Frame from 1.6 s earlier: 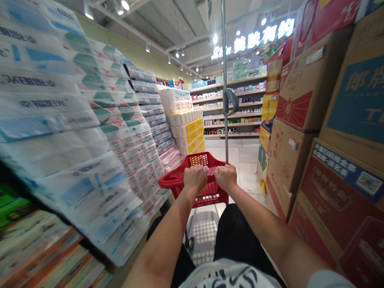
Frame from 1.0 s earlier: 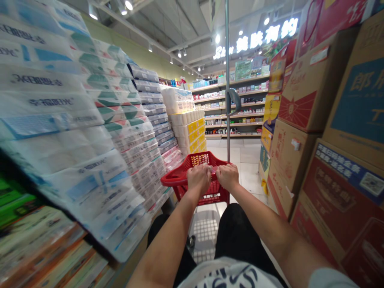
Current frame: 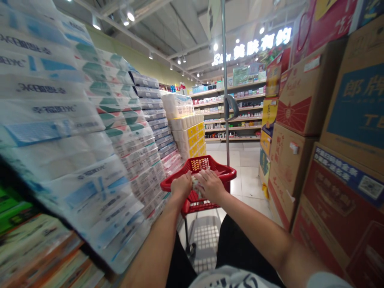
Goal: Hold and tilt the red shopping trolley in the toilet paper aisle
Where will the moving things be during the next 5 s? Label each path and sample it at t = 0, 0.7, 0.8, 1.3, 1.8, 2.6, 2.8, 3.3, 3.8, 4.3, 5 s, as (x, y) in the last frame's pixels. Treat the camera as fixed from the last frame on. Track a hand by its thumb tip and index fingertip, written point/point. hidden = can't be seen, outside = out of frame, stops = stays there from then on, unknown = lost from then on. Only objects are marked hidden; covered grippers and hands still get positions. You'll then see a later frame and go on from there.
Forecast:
right hand: (196, 187)/(195, 176) (200, 180)/(197, 176) (200, 182)/(198, 177) (199, 184)/(197, 178) (199, 184)/(197, 179) (201, 184)/(198, 179) (202, 184)/(199, 178) (203, 185)/(199, 178) (205, 185)/(201, 178) (204, 181)/(202, 176) (207, 182)/(204, 176)

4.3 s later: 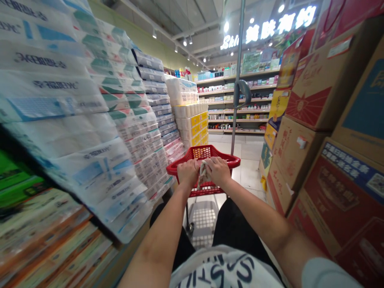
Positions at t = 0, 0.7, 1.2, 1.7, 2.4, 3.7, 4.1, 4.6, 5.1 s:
off-white cleaning cloth: (203, 171) (206, 174) (207, 172) (204, 173) (207, 172) (219, 169) stops
left hand: (197, 163)/(197, 160) (197, 163)/(197, 159) (198, 163)/(197, 159) (198, 163)/(197, 159) (198, 163)/(198, 159) (196, 164)/(196, 160) (196, 164)/(197, 160) (196, 164)/(196, 160) (217, 169)/(218, 162)
right hand: (206, 168)/(205, 164) (209, 170)/(207, 164) (210, 168)/(209, 163) (206, 169)/(205, 164) (211, 169)/(208, 163) (222, 162)/(223, 164) (225, 162)/(225, 164) stops

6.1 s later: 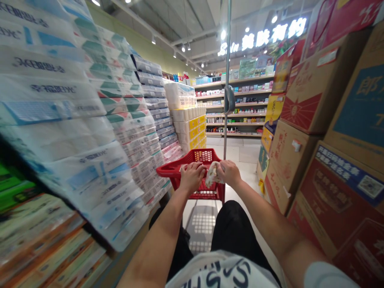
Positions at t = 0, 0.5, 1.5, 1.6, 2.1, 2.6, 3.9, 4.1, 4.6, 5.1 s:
red shopping trolley: (198, 175) (199, 175) (202, 173) (203, 172) (204, 171) (205, 173) (209, 179) (210, 178) stops
off-white cleaning cloth: (212, 174) (213, 179) (211, 178) (210, 176) (200, 180) (193, 186) (187, 187) (188, 187) (191, 176) (188, 170)
left hand: (205, 170)/(207, 168) (200, 169)/(203, 167) (203, 170)/(204, 173) (202, 168)/(203, 171) (196, 170)/(197, 172) (188, 175)/(188, 177) (179, 177)/(181, 184) (180, 176)/(182, 184) (181, 176)/(183, 184) (179, 174)/(180, 183)
right hand: (218, 166)/(219, 171) (218, 175)/(215, 169) (214, 173)/(209, 167) (212, 172)/(207, 165) (204, 175)/(199, 168) (197, 183)/(192, 176) (191, 183)/(184, 179) (192, 183)/(185, 177) (197, 169)/(189, 166) (191, 164)/(187, 159)

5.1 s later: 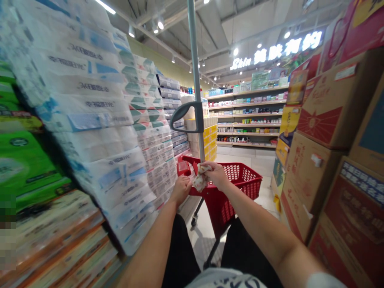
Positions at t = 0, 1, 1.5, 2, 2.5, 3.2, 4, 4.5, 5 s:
red shopping trolley: (222, 185) (221, 185) (220, 187) (220, 187) (220, 189) (217, 190) stops
off-white cleaning cloth: (201, 178) (192, 178) (193, 181) (199, 187) (197, 159) (184, 160) (190, 169) (192, 176) (193, 186)
left hand: (192, 181)/(193, 190) (201, 188)/(201, 187) (196, 189)/(196, 187) (193, 186)/(193, 185) (192, 160)/(191, 155) (188, 162)/(182, 158) (188, 170)/(188, 164) (188, 175)/(188, 168) (190, 184)/(191, 178)
right hand: (205, 172)/(201, 167) (191, 179)/(190, 181) (193, 180)/(191, 182) (206, 180)/(203, 180) (215, 193)/(218, 196) (209, 193)/(212, 196) stops

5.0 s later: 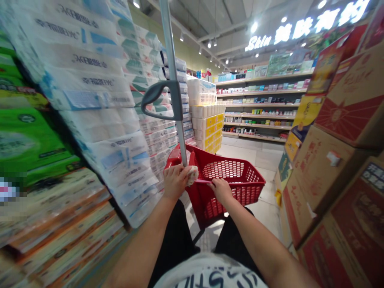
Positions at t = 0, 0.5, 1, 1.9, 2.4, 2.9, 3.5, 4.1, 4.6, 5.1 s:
off-white cleaning cloth: (192, 174) (192, 171) (193, 178) (199, 176) (199, 180) (198, 188) (198, 193) (198, 193) (199, 196) (201, 193)
left hand: (189, 172)/(191, 166) (189, 169)/(191, 162) (191, 176)/(193, 169) (182, 169)/(183, 166) (186, 169)/(185, 175) (189, 169)/(188, 176) stops
right hand: (210, 184)/(213, 186) (210, 184)/(213, 186) (210, 184)/(213, 186) (203, 181)/(198, 171) (205, 184)/(200, 177) (200, 190)/(196, 187) (200, 196)/(196, 193) (200, 196)/(198, 194) (204, 197)/(201, 197) (204, 194)/(200, 193)

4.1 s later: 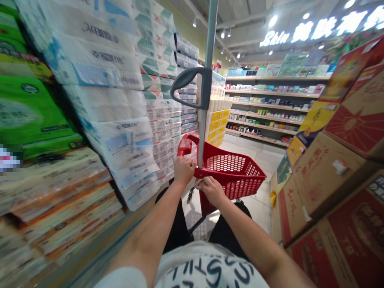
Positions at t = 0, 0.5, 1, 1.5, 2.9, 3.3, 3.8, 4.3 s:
off-white cleaning cloth: (199, 184) (200, 187) (202, 185) (203, 182) (209, 177) (211, 171) (207, 174) (208, 171)
right hand: (201, 188)/(199, 186) (204, 189)/(201, 189) (205, 186)/(201, 185) (208, 184)/(202, 182) (212, 174)/(207, 167) (214, 175)/(209, 171) (211, 174)/(206, 168) (211, 174)/(206, 167)

